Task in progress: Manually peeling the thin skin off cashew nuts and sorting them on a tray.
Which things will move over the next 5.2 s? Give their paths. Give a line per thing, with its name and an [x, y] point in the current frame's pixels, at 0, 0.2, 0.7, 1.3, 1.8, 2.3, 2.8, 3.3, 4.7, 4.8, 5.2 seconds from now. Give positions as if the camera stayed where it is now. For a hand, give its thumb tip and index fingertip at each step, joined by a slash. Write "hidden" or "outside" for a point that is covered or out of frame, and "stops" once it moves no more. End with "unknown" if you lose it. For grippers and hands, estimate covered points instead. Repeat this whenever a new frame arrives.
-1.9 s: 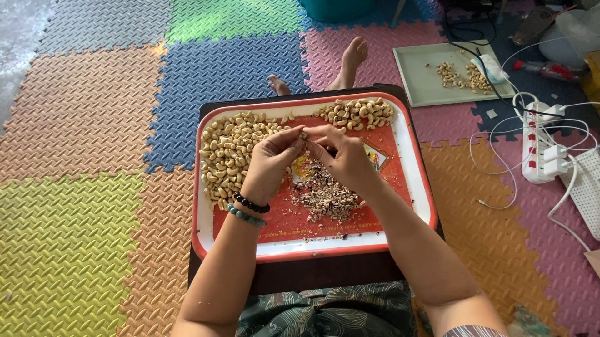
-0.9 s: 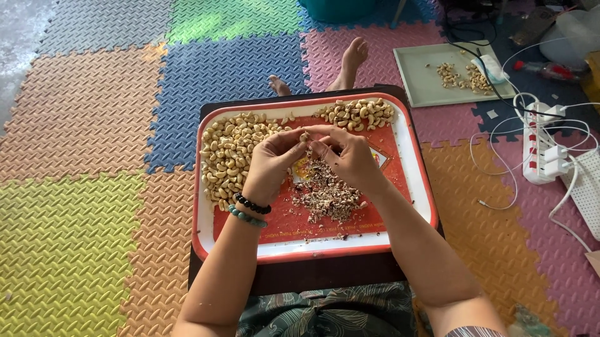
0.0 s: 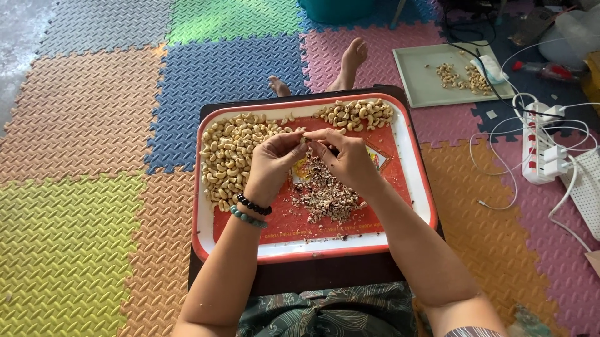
small black peeling knife: [334, 150] [334, 149] [333, 150] [339, 154] [332, 151] [333, 149] [335, 147] [336, 148] [343, 140] [343, 143] [333, 147]
left hand: [307, 148]/[302, 134] [308, 147]/[304, 130] [301, 140]/[301, 128] [301, 139]/[303, 132] [299, 137]/[300, 125] [297, 134]/[302, 125] [301, 139]/[305, 130] [300, 139]/[306, 132] [298, 137]/[304, 131] [294, 136]/[301, 129] [300, 140]/[305, 129]
right hand: [312, 144]/[306, 136] [313, 140]/[307, 133] [310, 143]/[305, 129] [311, 142]/[305, 134] [308, 142]/[303, 129] [311, 138]/[305, 127] [310, 135]/[307, 129] [310, 137]/[307, 129] [318, 133]/[320, 109] [318, 133]/[312, 116] [311, 137]/[303, 127]

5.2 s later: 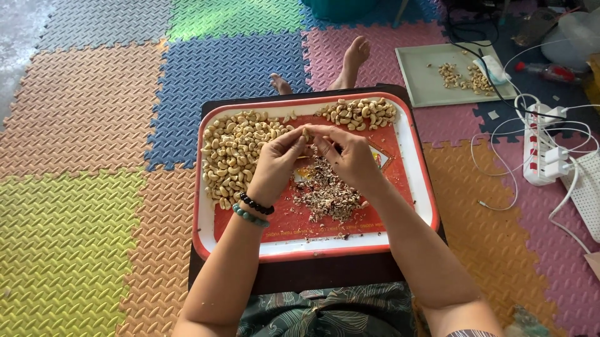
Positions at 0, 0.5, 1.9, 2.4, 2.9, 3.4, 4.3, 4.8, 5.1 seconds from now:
small black peeling knife: [336, 147] [373, 123] [339, 138] [335, 149] [338, 152] [371, 123] [347, 137] [342, 147] [340, 150]
cashew nut: hidden hidden hidden hidden hidden hidden [321, 144] [306, 136] [306, 137]
left hand: [302, 139]/[307, 128] [290, 134]/[297, 128] [310, 142]/[313, 129] [296, 135]/[299, 128] [296, 135]/[298, 132] [293, 132]/[294, 128] [314, 147]/[318, 128] [301, 138]/[307, 132] [299, 139]/[307, 133]
right hand: [313, 136]/[305, 126] [359, 113]/[361, 92] [311, 140]/[325, 108] [310, 139]/[306, 124] [309, 143]/[303, 135] [354, 113]/[359, 85] [324, 143]/[330, 108] [320, 142]/[313, 122] [317, 145]/[310, 129]

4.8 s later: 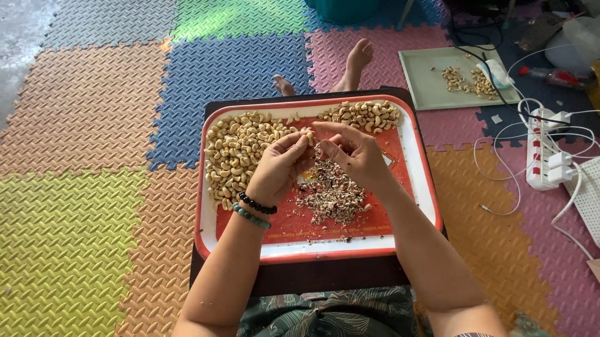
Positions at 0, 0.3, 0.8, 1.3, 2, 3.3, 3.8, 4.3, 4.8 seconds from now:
small black peeling knife: [344, 147] [342, 150] [342, 153] [347, 146] [345, 152] [371, 130] [341, 141] [339, 151] [341, 151]
cashew nut: hidden hidden hidden hidden hidden hidden [320, 141] [306, 134] [307, 135]
left hand: [303, 138]/[309, 132] [302, 138]/[309, 133] [302, 141]/[310, 138] [306, 138]/[309, 136] [304, 140]/[311, 139] [292, 141]/[291, 132] [315, 148]/[319, 136] [299, 139]/[302, 129] [299, 137]/[307, 128]
right hand: [323, 142]/[316, 122] [319, 145]/[312, 128] [318, 145]/[311, 132] [323, 137]/[315, 127] [320, 145]/[311, 135] [354, 131]/[354, 104] [320, 147]/[327, 113] [316, 143]/[310, 125] [317, 141]/[310, 126]

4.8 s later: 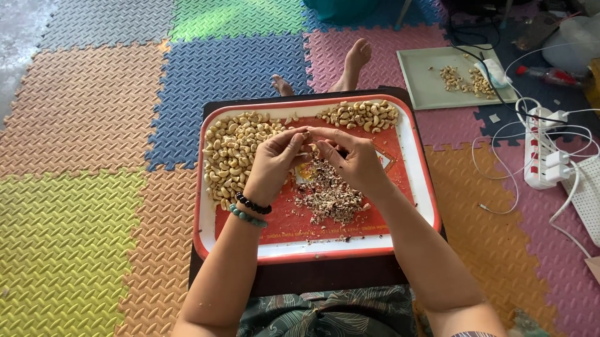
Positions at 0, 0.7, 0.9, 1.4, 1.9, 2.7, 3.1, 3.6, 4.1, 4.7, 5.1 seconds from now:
left hand: [298, 137]/[306, 128] [295, 134]/[306, 135] [295, 134]/[306, 136] [296, 137]/[308, 139] [295, 138]/[303, 140] [300, 139]/[303, 129] [302, 144]/[304, 132] [303, 142]/[306, 134] [302, 140]/[307, 137] [306, 147]/[305, 135] [307, 146]/[307, 138]
right hand: [316, 140]/[309, 126] [315, 145]/[307, 133] [315, 144]/[306, 133] [318, 142]/[310, 132] [316, 148]/[306, 139] [316, 143]/[310, 130] [313, 145]/[309, 131] [320, 140]/[313, 128] [315, 143]/[307, 134] stops

